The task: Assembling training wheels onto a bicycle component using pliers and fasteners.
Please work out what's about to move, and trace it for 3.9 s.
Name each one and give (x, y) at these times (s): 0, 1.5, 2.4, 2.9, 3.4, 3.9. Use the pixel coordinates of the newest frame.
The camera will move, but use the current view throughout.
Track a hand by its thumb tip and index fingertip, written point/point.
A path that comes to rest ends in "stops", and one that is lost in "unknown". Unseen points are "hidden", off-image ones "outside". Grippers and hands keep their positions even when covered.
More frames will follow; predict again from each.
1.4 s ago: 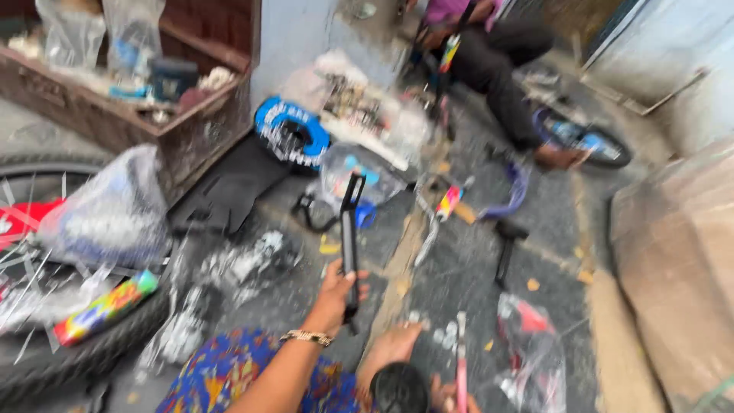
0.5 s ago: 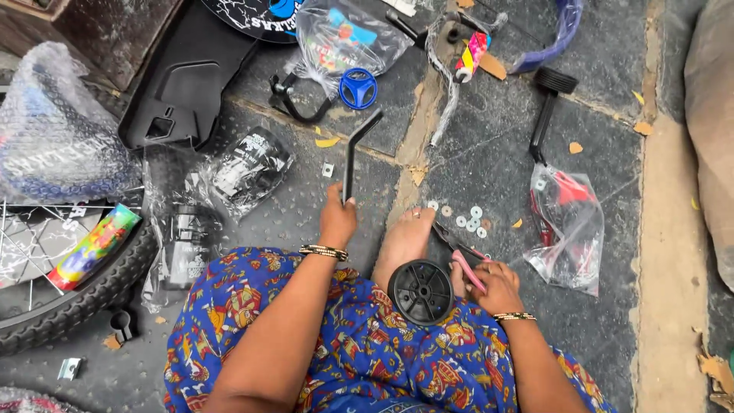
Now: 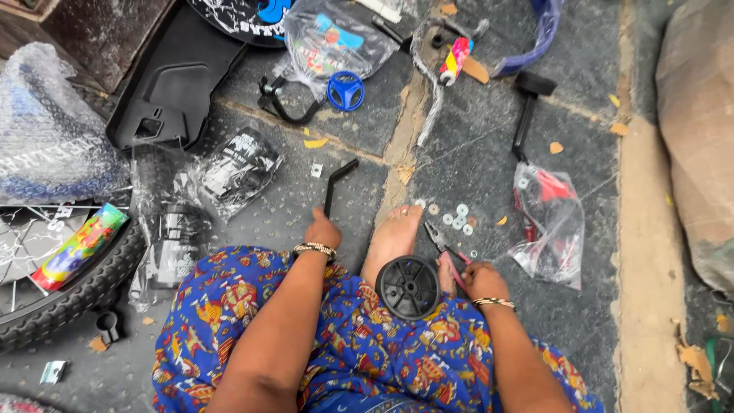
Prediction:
pink-handled pliers: (448, 254) (487, 250) (478, 263) (440, 269) (458, 265) (458, 265)
black training wheel with blue hub: (408, 287) (424, 259) (381, 202) (377, 205) (394, 230) (399, 233)
left hand: (329, 227)/(317, 209) (406, 256)/(398, 241) (382, 210)/(389, 200) (382, 214)/(385, 212) (380, 206)/(410, 212) (386, 204)/(411, 213)
right hand: (464, 278)/(467, 275) (493, 282)/(485, 289) (481, 273)/(493, 276) (450, 263)/(458, 257) (356, 259)/(388, 217) (368, 250)/(398, 217)

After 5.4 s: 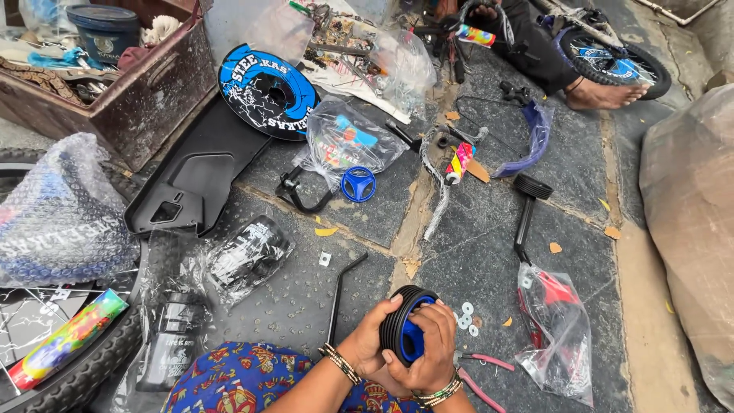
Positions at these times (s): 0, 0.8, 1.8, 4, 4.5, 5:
black training wheel with blue hub: (408, 325) (371, 280) (392, 282) hidden hidden hidden
left hand: (395, 294)/(426, 315) (331, 260)/(379, 258) (351, 269)/(391, 268) (378, 334)/(386, 317) (374, 340)/(378, 309) (373, 342)/(372, 311)

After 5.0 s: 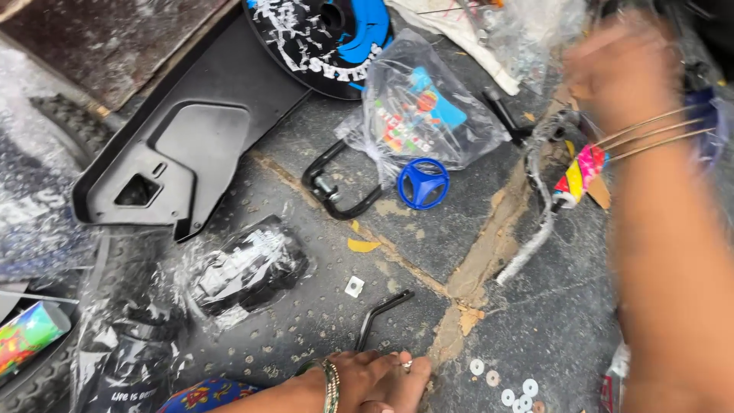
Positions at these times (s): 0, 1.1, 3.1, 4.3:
blue three-spoke hub cap: (423, 184) outside (362, 264) (362, 264)
left hand: (388, 412)/(396, 350) (387, 400)/(401, 353) (392, 311)/(395, 285) (384, 305)/(389, 287)

